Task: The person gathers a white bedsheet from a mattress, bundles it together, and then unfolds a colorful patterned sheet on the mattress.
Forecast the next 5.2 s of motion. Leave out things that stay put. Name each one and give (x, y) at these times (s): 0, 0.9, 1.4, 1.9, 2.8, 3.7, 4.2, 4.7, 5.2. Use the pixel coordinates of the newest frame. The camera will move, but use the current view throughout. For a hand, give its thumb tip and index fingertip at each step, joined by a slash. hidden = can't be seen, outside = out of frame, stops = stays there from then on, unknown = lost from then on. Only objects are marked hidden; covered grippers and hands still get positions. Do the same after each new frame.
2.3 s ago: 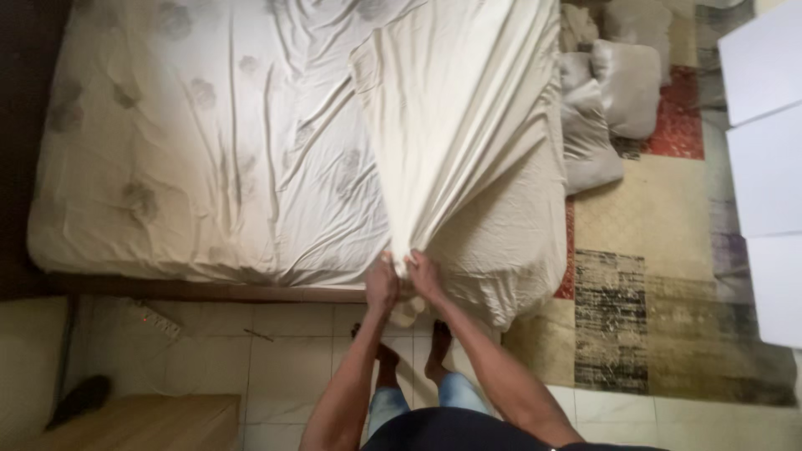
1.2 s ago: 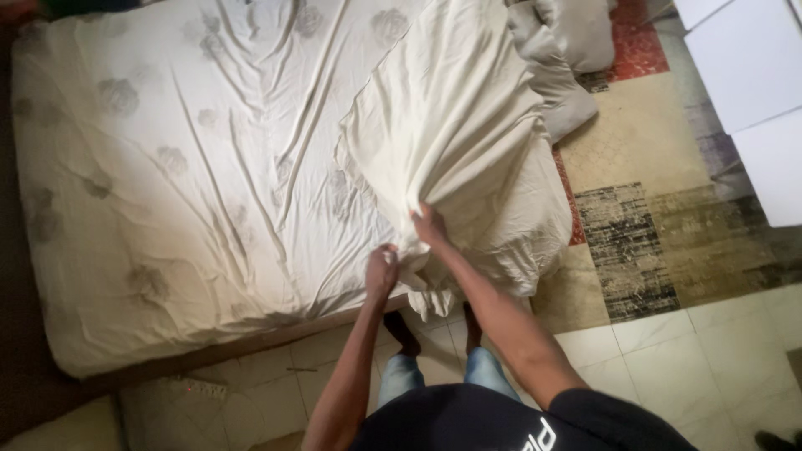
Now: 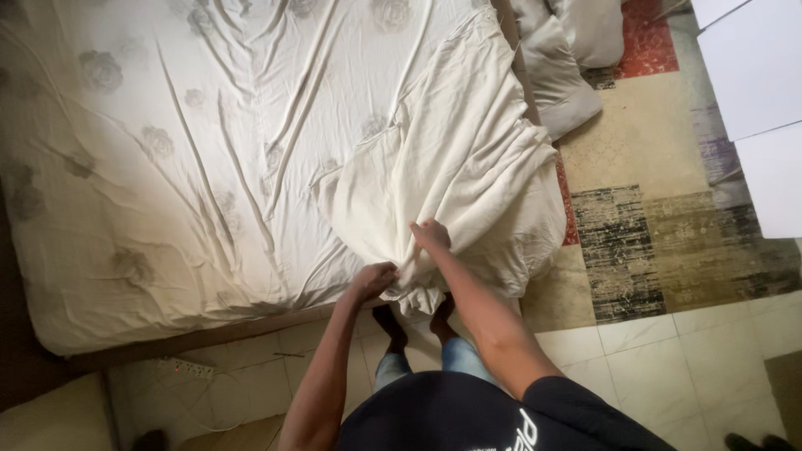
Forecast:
plain cream bedsheet: (445, 175) (434, 194) (415, 184) (404, 171) (409, 204) (386, 198) (369, 129) (392, 155) (395, 165)
left hand: (396, 272)/(395, 271) (376, 214)/(373, 215) (342, 212)/(336, 205) (398, 189)/(398, 186) (320, 237)/(309, 250) (376, 216)/(352, 200) (319, 83)/(308, 69) (373, 209)/(367, 189) (393, 223)/(378, 200)
right hand: (412, 221)/(420, 221) (395, 274)/(398, 279) (431, 170)/(432, 171) (426, 97)/(433, 94) (459, 209)/(460, 196) (380, 176)/(381, 166) (316, 68)/(313, 53) (441, 189)/(441, 185) (467, 210)/(471, 208)

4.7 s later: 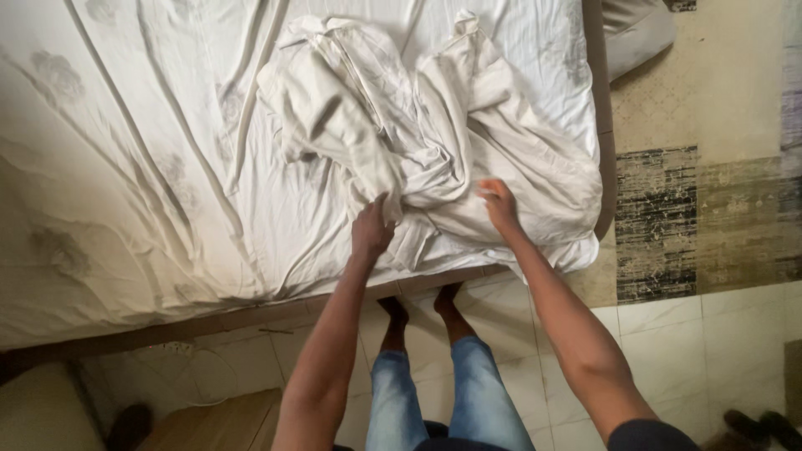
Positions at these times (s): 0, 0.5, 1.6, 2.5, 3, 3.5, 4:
plain cream bedsheet: (420, 144) (420, 148) (366, 132) (378, 141) (417, 144) (409, 143) (391, 210)
left hand: (391, 221)/(383, 191) (415, 234)/(396, 198) (320, 156)/(275, 144) (366, 230)/(368, 220) (386, 175)/(360, 156) (399, 221)/(389, 215) (358, 218)/(361, 211)
right hand: (481, 189)/(481, 181) (510, 212)/(514, 208) (427, 186)/(441, 181) (397, 190)/(401, 186) (448, 183)/(460, 179) (414, 108)/(425, 61) (412, 181)/(409, 172)

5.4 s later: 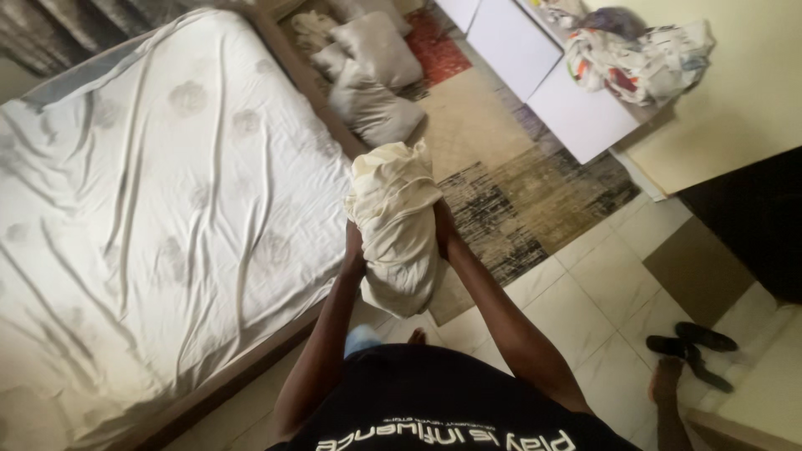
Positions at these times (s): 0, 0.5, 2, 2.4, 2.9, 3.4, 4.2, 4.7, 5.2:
plain cream bedsheet: (396, 223) (439, 183) (434, 29) (429, 23) (393, 45) (357, 59) (340, 58) stops
left hand: (377, 212)/(371, 196) (442, 131)/(435, 121) outside outside outside (339, 5)/(334, 16) outside outside (423, 40)/(406, 50)

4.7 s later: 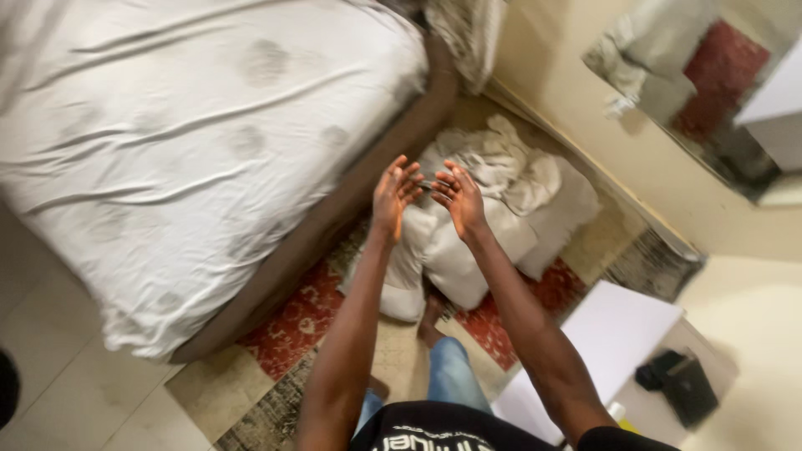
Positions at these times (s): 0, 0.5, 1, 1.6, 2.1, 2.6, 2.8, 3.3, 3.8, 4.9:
left hand: (394, 169)/(401, 157) (83, 326)/(101, 291) outside outside outside outside outside outside outside outside
right hand: (458, 170)/(447, 163) (207, 239)/(203, 229) outside outside outside outside outside outside outside outside

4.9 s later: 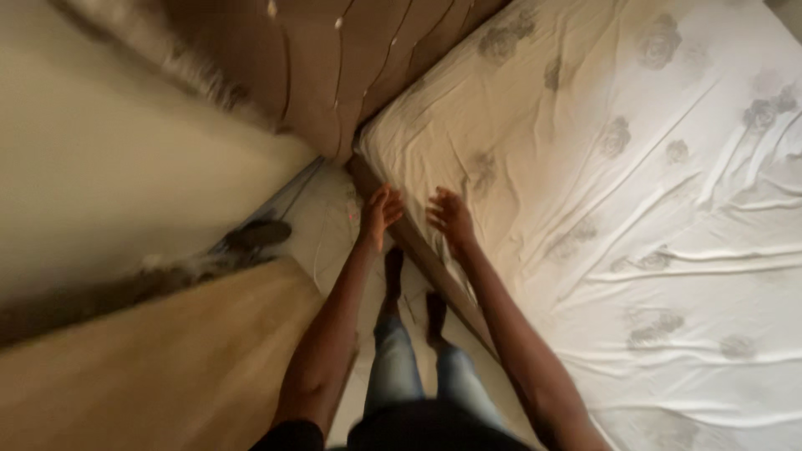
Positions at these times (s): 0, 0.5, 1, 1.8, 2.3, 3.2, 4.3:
white bedsheet with gray flowers: (633, 238) (572, 203) (576, 202) (644, 258) (660, 308) (672, 341) (672, 341)
left hand: (386, 188)/(390, 182) (381, 134)/(359, 129) (388, 139)/(388, 141) (503, 215)/(503, 206) (499, 234)/(506, 215) (669, 357)/(675, 349) outside
right hand: (450, 196)/(439, 191) (414, 152)/(406, 153) (434, 156)/(429, 157) (543, 195)/(544, 195) (683, 258)/(684, 261) outside outside

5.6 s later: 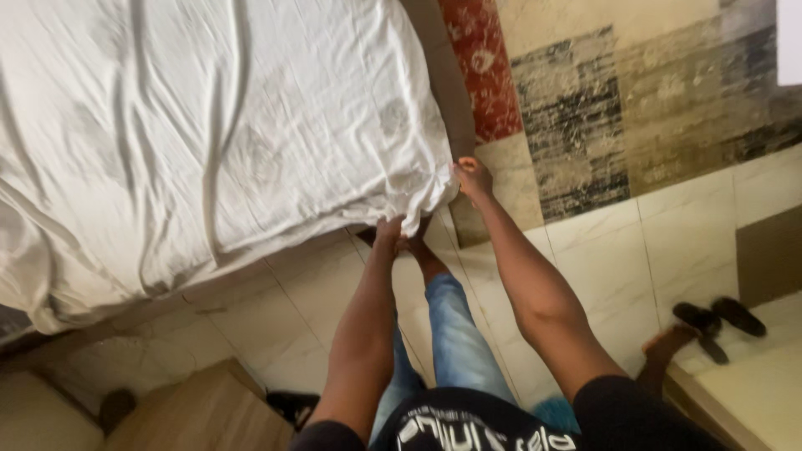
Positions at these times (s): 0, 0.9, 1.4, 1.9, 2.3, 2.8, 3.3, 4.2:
white bedsheet with gray flowers: (207, 138) (106, 180) outside outside outside outside outside outside
left hand: (404, 215)/(392, 215) (345, 224)/(339, 210) (227, 245)/(222, 234) (65, 212)/(71, 184) (10, 184)/(14, 155) outside (53, 202)/(69, 173) (381, 45)/outside
right hand: (452, 161)/(457, 162) (325, 211)/(321, 210) (224, 184)/(223, 173) (127, 150)/(126, 139) (10, 116)/(12, 99) (22, 45)/(35, 13) (143, 158)/(149, 130) outside

